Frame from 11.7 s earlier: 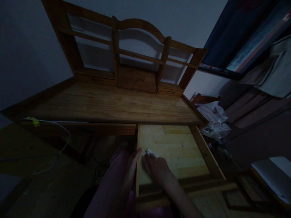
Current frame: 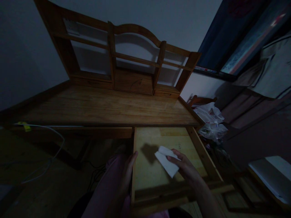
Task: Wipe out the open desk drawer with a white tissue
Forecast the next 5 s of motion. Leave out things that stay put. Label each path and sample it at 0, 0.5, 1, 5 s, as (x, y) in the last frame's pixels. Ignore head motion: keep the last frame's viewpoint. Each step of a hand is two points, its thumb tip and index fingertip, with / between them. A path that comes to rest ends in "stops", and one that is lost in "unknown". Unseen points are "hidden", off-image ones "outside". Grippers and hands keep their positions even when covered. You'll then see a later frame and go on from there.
white tissue: (167, 160) (177, 153) (170, 149) (188, 158)
right hand: (169, 157)/(166, 153) (181, 160)/(173, 151) (178, 160)/(166, 146) (191, 158)/(189, 157)

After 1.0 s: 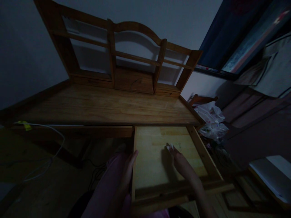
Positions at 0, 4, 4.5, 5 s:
white tissue: (170, 148) (189, 158) (186, 156) (194, 148)
right hand: (178, 160)/(167, 145) (192, 158)/(190, 156) (190, 157)/(188, 157) (195, 152)/(192, 147)

